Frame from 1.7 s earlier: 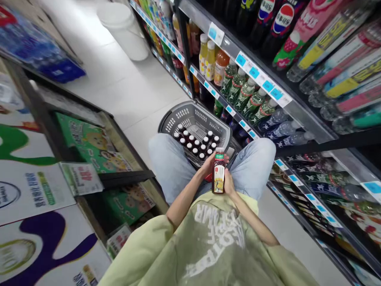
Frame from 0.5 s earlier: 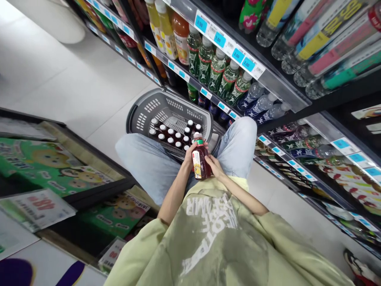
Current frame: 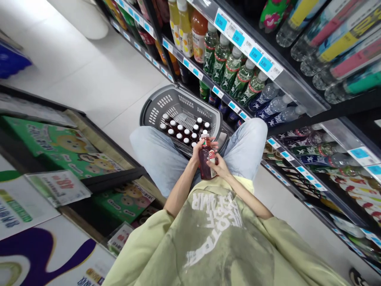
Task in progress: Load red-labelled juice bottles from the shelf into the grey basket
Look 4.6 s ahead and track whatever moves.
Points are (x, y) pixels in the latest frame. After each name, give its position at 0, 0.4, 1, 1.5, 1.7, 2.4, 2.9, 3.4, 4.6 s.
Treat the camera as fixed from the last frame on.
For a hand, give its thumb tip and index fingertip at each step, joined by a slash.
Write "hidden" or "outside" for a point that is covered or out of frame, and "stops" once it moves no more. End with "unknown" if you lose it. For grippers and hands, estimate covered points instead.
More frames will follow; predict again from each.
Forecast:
dark juice bottle with white and yellow label: (206, 158) (206, 158) (207, 158) (211, 158) (213, 157) (203, 158) (193, 145) (188, 120) (187, 127)
left hand: (205, 138)/(214, 138) (205, 138)/(214, 138) (205, 137)/(211, 136) (204, 138)/(210, 135) (204, 138)/(210, 135) (201, 136)/(198, 141) (187, 129)/(179, 132) (186, 115)/(181, 112) (189, 125)/(185, 124)
right hand: (206, 161)/(210, 159) (205, 162)/(214, 160) (208, 160)/(211, 157) (216, 153)/(209, 157) (216, 150)/(205, 160) (204, 166)/(202, 159) (201, 164)/(201, 157) (202, 161)/(201, 162) (202, 153)/(200, 158)

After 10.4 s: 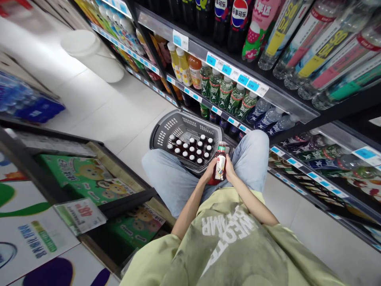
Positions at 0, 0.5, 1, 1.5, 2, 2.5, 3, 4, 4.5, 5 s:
dark juice bottle with white and red label: (220, 163) (221, 163) (219, 163) (216, 162) (209, 163) (210, 163) (213, 162) (219, 158) (208, 130) (198, 134)
right hand: (226, 152)/(220, 158) (226, 152)/(220, 157) (224, 154)/(221, 156) (221, 157)/(219, 154) (221, 156)/(221, 155) (216, 160)/(217, 160) (218, 161)/(217, 161) (215, 152)/(223, 153) (210, 125)/(218, 123) (198, 131)/(202, 128)

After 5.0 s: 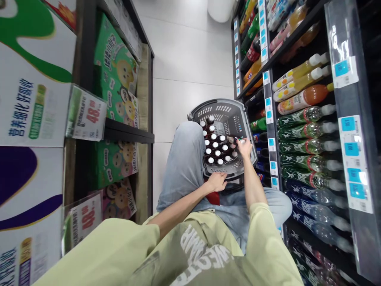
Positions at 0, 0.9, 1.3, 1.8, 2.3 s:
dark juice bottle with white and red label: (235, 141) (229, 147) hidden hidden hidden
left hand: (227, 182)/(227, 176) (223, 205)/(226, 181) (222, 198)/(225, 182) stops
right hand: (238, 140)/(242, 140) (231, 145)/(232, 143) (224, 145)/(219, 140) (222, 144)/(221, 143) (232, 144)/(228, 141)

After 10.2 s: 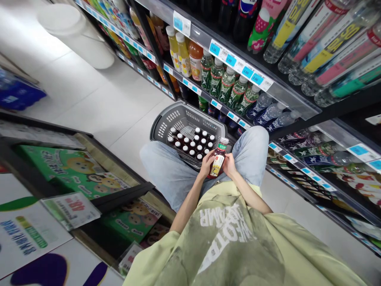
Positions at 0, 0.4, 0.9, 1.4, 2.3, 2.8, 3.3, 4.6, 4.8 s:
left hand: (215, 156)/(217, 150) (215, 155)/(217, 151) (217, 154)/(217, 150) (221, 166)/(219, 151) (218, 157)/(219, 147) (214, 153)/(219, 154) unknown
right hand: (225, 154)/(220, 151) (225, 154)/(220, 152) (226, 151)/(222, 152) (226, 149)/(224, 149) (227, 146)/(221, 150) (221, 148)/(218, 151) (223, 150)/(219, 152) (222, 150)/(221, 150) (220, 151)/(221, 150)

